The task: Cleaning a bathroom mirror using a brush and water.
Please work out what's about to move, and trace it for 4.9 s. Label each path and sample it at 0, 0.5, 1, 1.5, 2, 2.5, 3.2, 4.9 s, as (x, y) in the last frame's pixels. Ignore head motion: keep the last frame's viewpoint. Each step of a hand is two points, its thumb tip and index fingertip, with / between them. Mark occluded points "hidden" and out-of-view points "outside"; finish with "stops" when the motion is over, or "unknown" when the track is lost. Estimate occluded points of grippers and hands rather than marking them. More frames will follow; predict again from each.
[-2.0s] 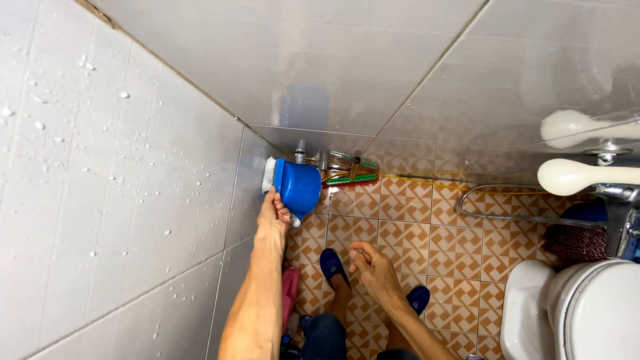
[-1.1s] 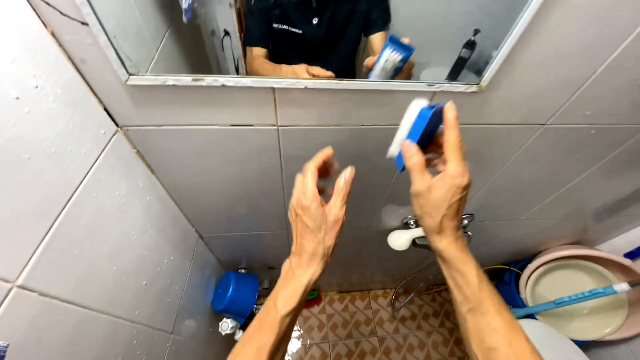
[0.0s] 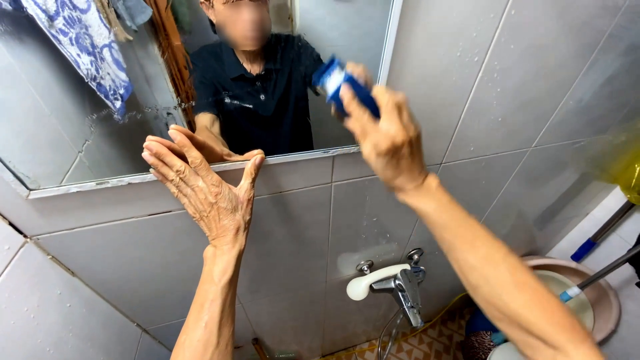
blue scrub brush with white bristles: (356, 94) (346, 27) (270, 33) outside outside (250, 125) (85, 133) outside
left hand: (263, 156)/(169, 132) (216, 164)/(132, 140) (140, 181)/(17, 175) (131, 177)/outside (121, 177)/outside (130, 182)/(8, 172) (132, 181)/(9, 173) (72, 187)/outside
right hand: (352, 120)/(346, 87) (331, 68)/(323, 26) (273, 63)/(264, 15) (113, 10)/outside (53, 68)/outside (255, 149)/(253, 120) (125, 151)/(79, 127) outside

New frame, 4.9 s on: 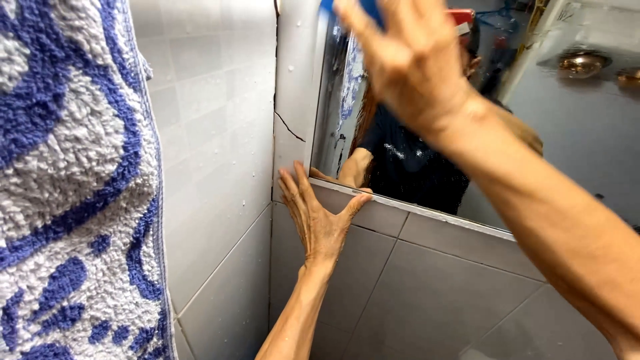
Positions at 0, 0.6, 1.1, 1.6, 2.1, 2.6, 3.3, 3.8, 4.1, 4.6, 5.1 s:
blue scrub brush with white bristles: (355, 8) (412, 31) (451, 47) (570, 153) outside outside outside hidden hidden hidden hidden
left hand: (369, 198)/(296, 162) (366, 198)/(297, 162) (369, 204)/(302, 168) (358, 208)/(299, 180) outside outside outside unknown

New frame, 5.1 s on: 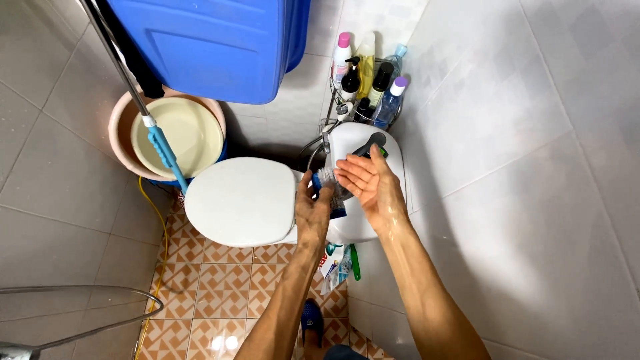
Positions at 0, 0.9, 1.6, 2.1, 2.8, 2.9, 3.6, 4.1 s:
blue scrub brush with white bristles: (329, 193) (329, 209) (285, 248) (208, 294) outside outside hidden hidden
left hand: (328, 185)/(308, 172) (330, 202)/(305, 191) (266, 239)/(287, 233) (195, 298)/(203, 280) outside outside unknown
right hand: (374, 148)/(351, 160) (369, 135)/(361, 158) (317, 217)/(295, 218) (177, 300)/(166, 267) outside outside unknown

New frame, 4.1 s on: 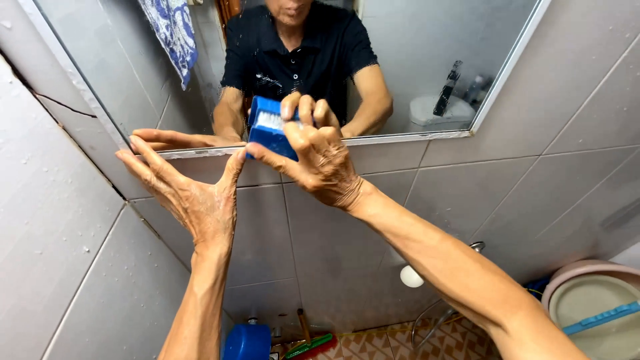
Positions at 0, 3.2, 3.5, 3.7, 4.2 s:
left hand: (244, 156)/(132, 141) (210, 163)/(52, 120) (216, 167)/(72, 122) (220, 166)/(81, 110) (243, 168)/(125, 114)

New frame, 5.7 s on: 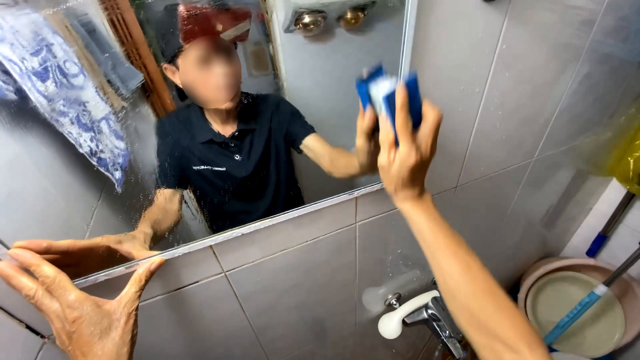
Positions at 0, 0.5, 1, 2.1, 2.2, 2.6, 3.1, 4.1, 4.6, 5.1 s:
blue scrub brush with white bristles: (400, 103) (282, 207) (277, 228) (305, 229) (303, 232) (373, 207) (390, 179) (358, 163) (358, 123) (310, 148)
left hand: (154, 266)/(13, 255) (181, 262)/(66, 260) (234, 242)/(144, 242) (282, 249)/(236, 229) (282, 248)/(238, 228) (285, 248)/(239, 227) (286, 248)/(239, 227) (282, 248)/(238, 226) (281, 251)/(235, 231) (279, 254)/(233, 232)
right hand: (384, 112)/(399, 83) (285, 216)/(276, 202) (285, 234)/(273, 220) (309, 235)/(312, 212) (302, 240)/(303, 216) (364, 211)/(377, 189) (376, 190)/(389, 168) (355, 164)/(362, 141) (358, 120)/(358, 96) (304, 133)/(310, 110)

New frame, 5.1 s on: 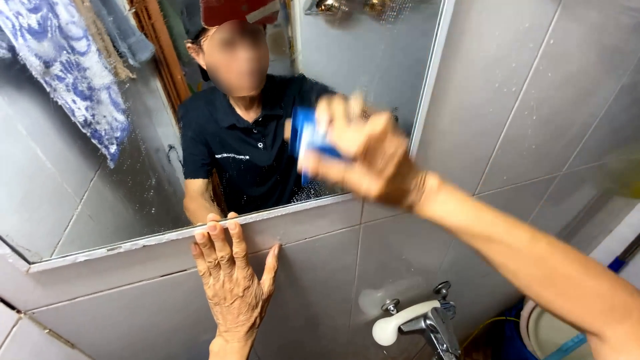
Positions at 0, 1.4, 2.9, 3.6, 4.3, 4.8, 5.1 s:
blue scrub brush with white bristles: (320, 143) hidden hidden (99, 104) (82, 240) outside hidden
left hand: (277, 249)/(230, 222) (247, 256)/(200, 224) (150, 243)/(2, 258) (140, 244)/outside (118, 246)/outside (102, 257)/outside (104, 256)/outside
right hand: (314, 125)/(324, 100) (343, 69)/(335, 44) (165, 95)/(136, 62) (106, 175)/(57, 178) (99, 255)/(40, 261) outside unknown

